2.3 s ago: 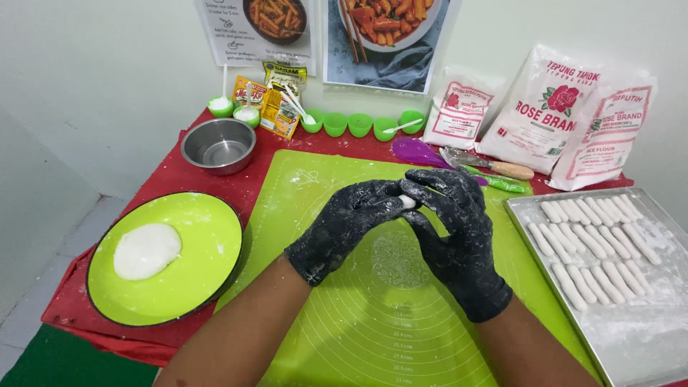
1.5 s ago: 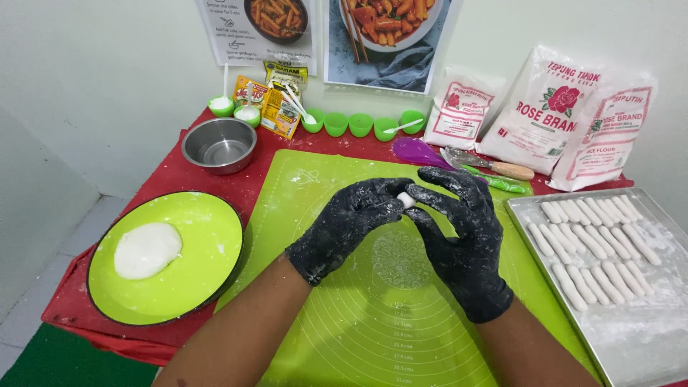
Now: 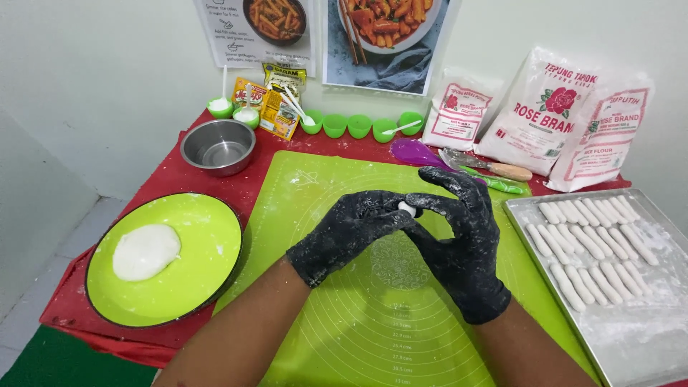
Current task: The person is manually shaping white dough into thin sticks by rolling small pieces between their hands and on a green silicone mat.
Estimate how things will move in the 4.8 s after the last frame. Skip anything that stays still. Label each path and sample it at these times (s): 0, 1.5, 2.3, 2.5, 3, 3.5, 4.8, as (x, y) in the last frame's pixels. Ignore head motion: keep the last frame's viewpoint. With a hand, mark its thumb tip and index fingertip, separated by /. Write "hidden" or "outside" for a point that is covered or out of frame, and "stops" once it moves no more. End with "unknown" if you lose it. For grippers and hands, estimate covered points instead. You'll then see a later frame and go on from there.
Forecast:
small white dough piece: (406, 209) (408, 216) (416, 216) (415, 242) (408, 247) (406, 242) (412, 254)
left hand: (411, 216)/(413, 197) (409, 221)/(410, 199) (383, 196)/(391, 190) (390, 195)/(386, 188) (383, 226)/(382, 217) stops
right hand: (397, 213)/(410, 193) (395, 221)/(397, 198) (415, 228)/(416, 204) (408, 246)/(403, 234) (403, 256)/(406, 233) (416, 260)/(402, 234) (429, 281)/(407, 242)

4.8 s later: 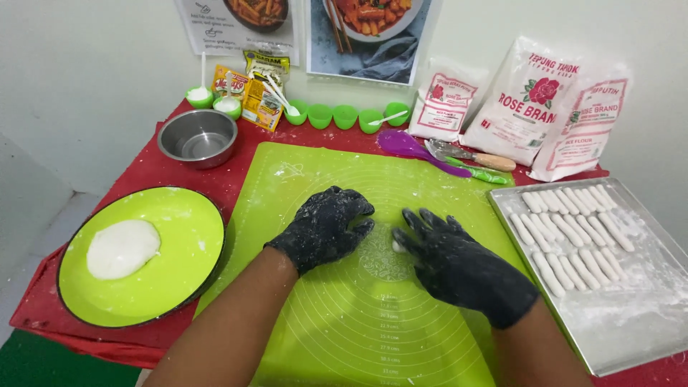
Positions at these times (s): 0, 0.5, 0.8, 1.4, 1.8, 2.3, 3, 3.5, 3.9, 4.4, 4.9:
small white dough piece: (399, 246) (397, 246) (393, 233) (389, 226) hidden hidden (388, 225) (386, 219) (392, 227) stops
right hand: (416, 272)/(394, 235) (414, 268)/(395, 245) (409, 257)/(388, 213) (416, 256)/(390, 222) (407, 246)/(380, 213) (410, 252)/(385, 218) (411, 249)/(388, 220) (411, 247)/(388, 218) (416, 242)/(392, 209) (398, 249)/(383, 213) (412, 239)/(388, 194)

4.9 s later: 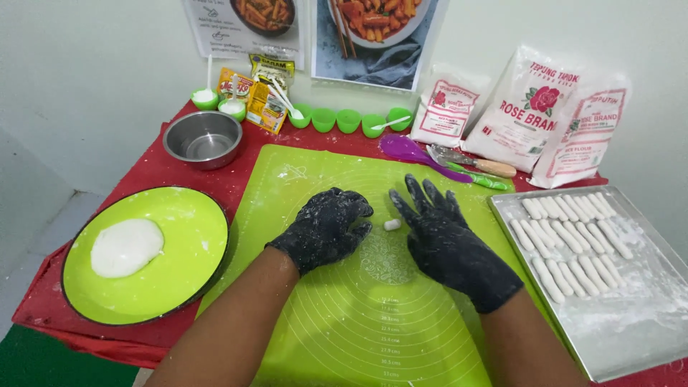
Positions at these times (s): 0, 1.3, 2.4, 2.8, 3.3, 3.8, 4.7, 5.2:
small white dough piece: (392, 225) (390, 226) hidden hidden hidden hidden (404, 253) (381, 221)
left hand: (367, 226)/(369, 215) (368, 225)/(367, 214) (354, 225)/(352, 191) (354, 226)/(352, 190) (355, 225)/(353, 191) (354, 226)/(352, 191) (354, 225)/(353, 190) (360, 226)/(353, 191)
right hand: (413, 240)/(390, 196) (414, 250)/(393, 224) (404, 271)/(388, 226) (386, 271)/(387, 221) (373, 268)/(382, 213) (387, 291)/(387, 236) (416, 308)/(414, 251) (355, 221)/(369, 181)

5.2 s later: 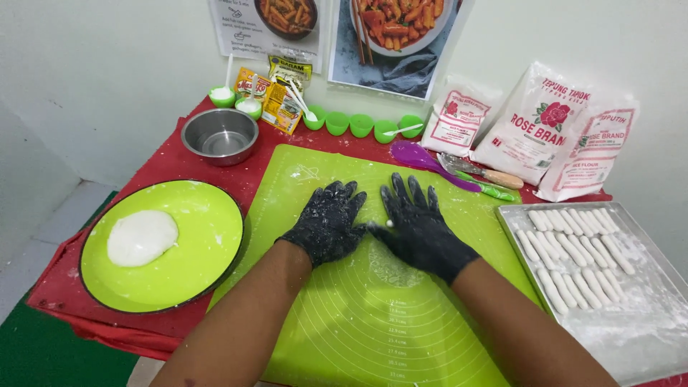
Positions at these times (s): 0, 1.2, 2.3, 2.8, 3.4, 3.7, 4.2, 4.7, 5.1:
small white dough piece: (391, 224) (392, 221) (402, 224) (407, 239) (412, 257) (399, 225) (404, 250) hidden hidden
right hand: (367, 223)/(381, 185) (370, 225)/(382, 185) (378, 228)/(396, 186) (395, 284)/(409, 220) (408, 315)/(419, 247) (377, 236)/(394, 187) (395, 315)/(406, 245) (382, 290)/(398, 227) (365, 239)/(379, 186)

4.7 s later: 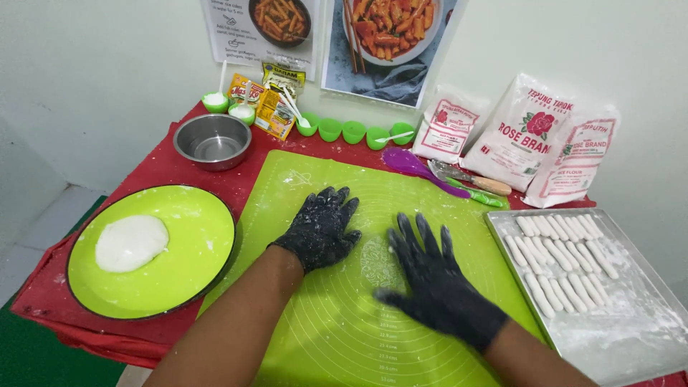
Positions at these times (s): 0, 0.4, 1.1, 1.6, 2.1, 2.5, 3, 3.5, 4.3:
small white dough piece: hidden hidden hidden (390, 232) (408, 267) (395, 238) (397, 242) (409, 268) hidden
right hand: (375, 295)/(391, 232) (358, 244)/(372, 192) (389, 319)/(396, 251) (373, 254)/(382, 203) (418, 330)/(424, 261) (377, 255)/(389, 205) (386, 278)/(398, 223) (413, 334)/(423, 263) (398, 252)/(383, 227)

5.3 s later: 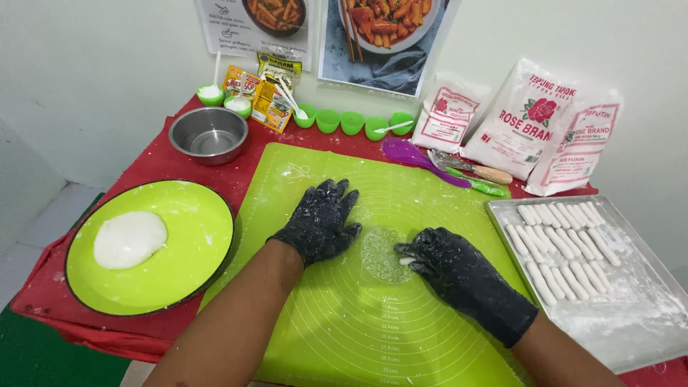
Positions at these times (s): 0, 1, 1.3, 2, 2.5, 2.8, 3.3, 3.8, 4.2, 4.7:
small white dough piece: (409, 260) (550, 201) (527, 198) hidden hidden hidden hidden hidden hidden hidden
right hand: (411, 264)/(397, 246) (554, 200)/(554, 189) (522, 204)/(530, 190) (512, 202)/(520, 196) (516, 194)/(521, 200) (512, 202)/(519, 206) (516, 201)/(519, 203) (527, 218)/(530, 210) (538, 215)/(527, 206) (531, 213)/(526, 208)

